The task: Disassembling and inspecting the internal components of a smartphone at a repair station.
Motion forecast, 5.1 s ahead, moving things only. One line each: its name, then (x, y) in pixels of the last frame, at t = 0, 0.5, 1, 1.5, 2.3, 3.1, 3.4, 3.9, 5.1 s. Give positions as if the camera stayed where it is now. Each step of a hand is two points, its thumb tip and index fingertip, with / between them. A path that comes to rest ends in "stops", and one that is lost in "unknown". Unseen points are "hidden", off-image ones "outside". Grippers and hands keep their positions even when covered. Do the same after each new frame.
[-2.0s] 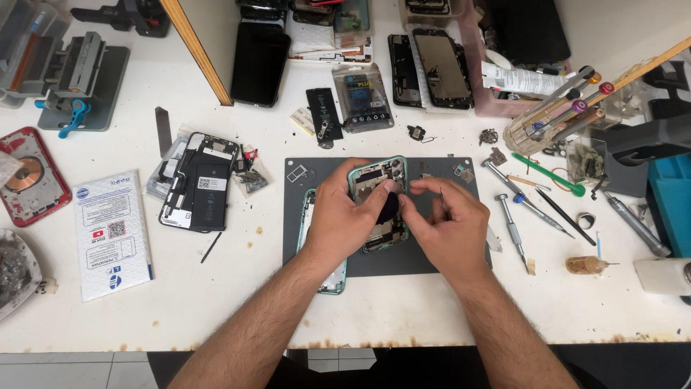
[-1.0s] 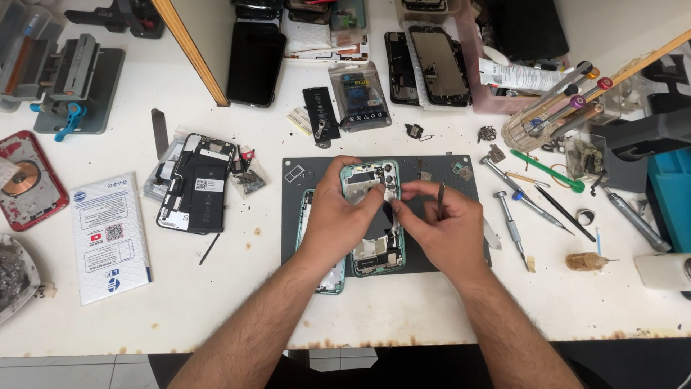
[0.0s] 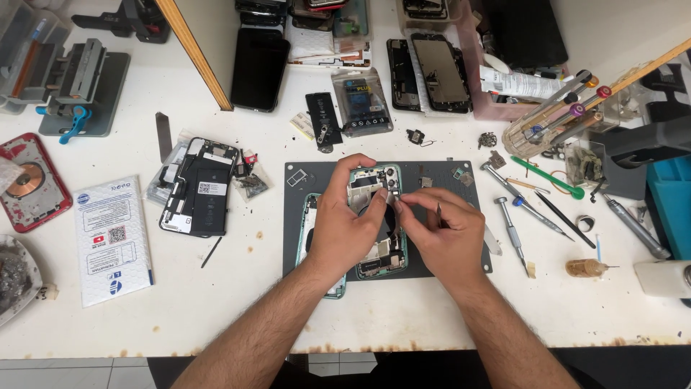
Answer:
flat metal pry tool: (439, 214) (440, 214) (439, 213) (440, 210) (484, 231) stops
black tweezers: (566, 218) (566, 218) (566, 218) (566, 218) (555, 212) (560, 186) (463, 212) (420, 213) (424, 212)
left hand: (380, 195)/(372, 165) (393, 197)/(373, 162) (397, 202)/(373, 159) (394, 208)/(377, 166) (394, 202)/(378, 173) (393, 204)/(380, 173) (393, 210)/(377, 167) stops
right hand: (402, 205)/(404, 194) (412, 208)/(403, 195) (418, 209)/(403, 193) (407, 209)/(409, 190) (526, 217)/(519, 208) (562, 198)/(570, 209) (460, 215)/(450, 197) (426, 220)/(427, 207) (423, 216)/(426, 204)

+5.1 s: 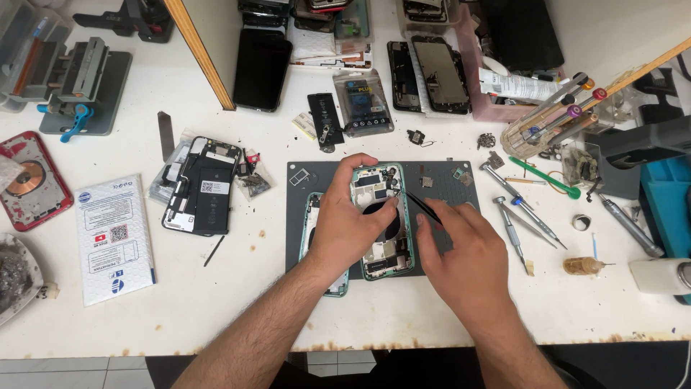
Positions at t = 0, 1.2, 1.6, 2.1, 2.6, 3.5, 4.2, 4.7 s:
black tweezers: (426, 210) (420, 200) (421, 201) (428, 207) (429, 207) (425, 214) (439, 208) (445, 192)
left hand: (391, 209)/(374, 167) (399, 213)/(380, 168) (399, 214)/(379, 168) (398, 212)/(378, 168) (397, 205)/(383, 163) (382, 202)/(377, 171) (380, 201)/(374, 172) (363, 196)/(356, 158)
right hand: (424, 214)/(427, 202) (414, 200)/(414, 196) (412, 200)/(411, 195) (411, 199)/(413, 194) (412, 202)/(412, 193) (407, 204)/(407, 197) (398, 208)/(406, 187) (407, 210)/(406, 201)

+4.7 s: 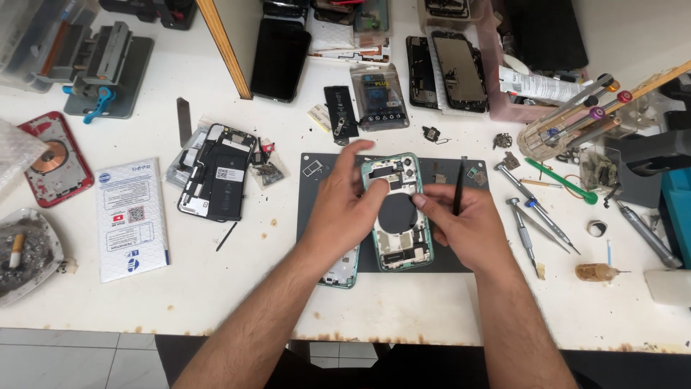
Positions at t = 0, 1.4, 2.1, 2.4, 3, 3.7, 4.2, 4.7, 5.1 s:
mint green phone housing with internal components: (397, 212) (414, 202) (395, 234) (393, 240) (387, 240) stops
stripped mint green phone housing: (338, 238) (273, 197) stops
black tweezers: (459, 188) (476, 180) (439, 196) (427, 204) (412, 210) (420, 201) (402, 208) (402, 207) (418, 198)
left hand: (378, 188)/(372, 150) (295, 206)/(242, 164) (349, 206)/(341, 174) (369, 212)/(382, 190) (358, 212)/(369, 199) (365, 209)/(373, 198) (357, 213)/(370, 192) (358, 208)/(370, 194) (369, 208)/(376, 199)
right hand: (419, 205)/(418, 195) (434, 193)/(438, 184) (409, 221)/(410, 205) (404, 225)/(402, 215) (395, 216)/(389, 207) (398, 208)/(398, 196) (390, 213)/(384, 202) (389, 211)/(384, 201) (404, 204)/(399, 193)

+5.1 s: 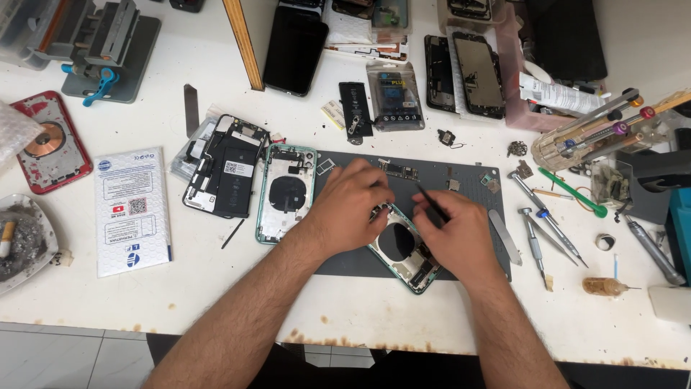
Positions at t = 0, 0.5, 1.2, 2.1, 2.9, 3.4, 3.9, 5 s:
black tweezers: (433, 204) (451, 208) (444, 217) (427, 203) (405, 211) (405, 211) (410, 212) (433, 209)
left hand: (383, 212)/(390, 203) (393, 215)/(392, 212) (393, 216)/(392, 211) (392, 210)/(391, 212) (392, 211)/(384, 214) (391, 210)/(384, 214) (392, 211)/(388, 210) (368, 213)/(373, 209)
right hand: (418, 209)/(414, 197) (438, 216)/(443, 200) (429, 224)/(436, 208) (406, 225)/(411, 206) (403, 224)/(421, 206) (405, 223)/(422, 203) (406, 219)/(424, 198) (418, 216)/(428, 197)

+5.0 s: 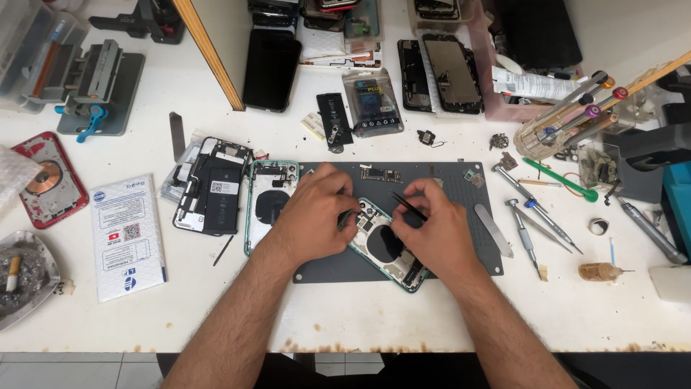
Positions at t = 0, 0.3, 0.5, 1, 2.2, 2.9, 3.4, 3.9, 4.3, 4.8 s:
mint green phone housing with internal components: (387, 245) (386, 245) (386, 245) (386, 245) (388, 246) (388, 246) (384, 245) (398, 221) (379, 235) (371, 237)
black tweezers: (411, 209) (407, 210) (404, 210) (403, 209) (506, 188) (512, 216) stops
left hand: (350, 218)/(355, 213) (351, 219)/(355, 215) (353, 218)/(355, 216) (352, 216)/(353, 211) (345, 199)/(346, 184) (333, 190)/(342, 175) (330, 187)/(339, 175) (380, 190)/(375, 169) (373, 197)/(373, 177) (376, 199)/(373, 184)
right hand: (400, 217)/(407, 197) (393, 219)/(400, 197) (391, 221)/(397, 199) (392, 219)/(395, 200) (508, 195)/(506, 194) (402, 262)/(426, 210) (371, 268)/(388, 205) (368, 231)/(410, 179) (396, 212)/(397, 180) (404, 203)/(396, 181)

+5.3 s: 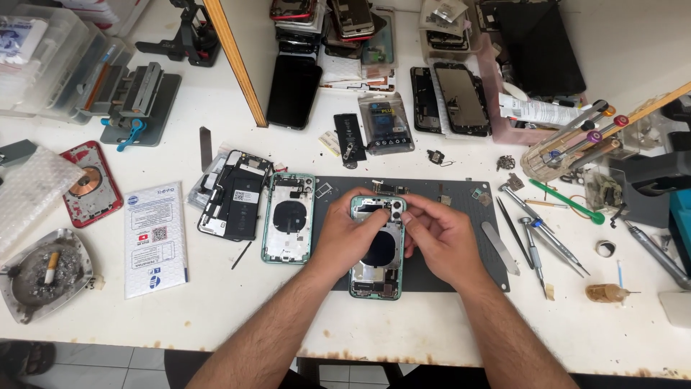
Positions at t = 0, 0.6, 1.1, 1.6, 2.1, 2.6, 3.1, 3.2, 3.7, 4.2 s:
mint green phone housing with internal components: (378, 247) (377, 248) (376, 249) (378, 238) (376, 233) (374, 235) (378, 234) stops

